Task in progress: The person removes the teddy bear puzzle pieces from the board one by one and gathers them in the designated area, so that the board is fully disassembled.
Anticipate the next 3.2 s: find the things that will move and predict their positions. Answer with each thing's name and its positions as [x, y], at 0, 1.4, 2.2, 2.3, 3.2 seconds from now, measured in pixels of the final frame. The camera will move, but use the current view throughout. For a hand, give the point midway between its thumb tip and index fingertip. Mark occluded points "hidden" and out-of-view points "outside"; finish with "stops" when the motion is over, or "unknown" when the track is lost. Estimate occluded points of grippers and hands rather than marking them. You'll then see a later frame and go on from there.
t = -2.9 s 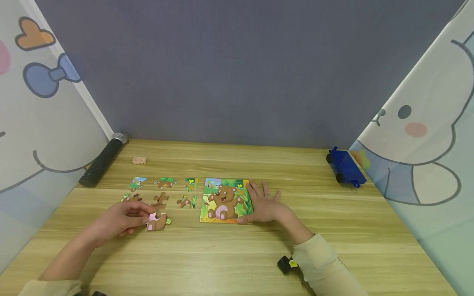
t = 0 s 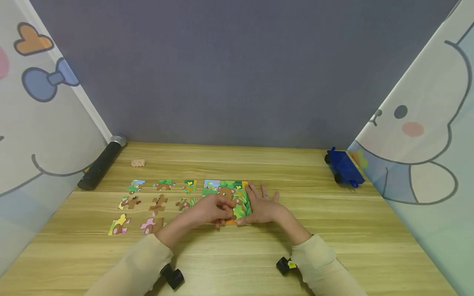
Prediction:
green leafy corner puzzle piece: [241, 214] [241, 212] [214, 209] [211, 210] [187, 217]
left hand: [233, 215] [232, 210] [206, 209] [203, 210] [178, 216]

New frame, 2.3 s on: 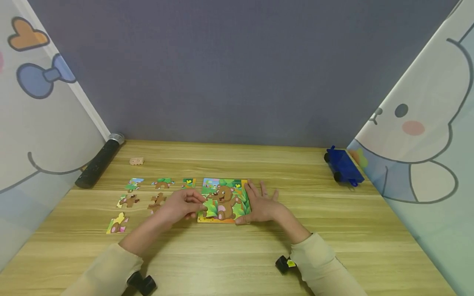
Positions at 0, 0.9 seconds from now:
green leafy corner puzzle piece: [210, 209] [186, 216]
left hand: [202, 208] [177, 215]

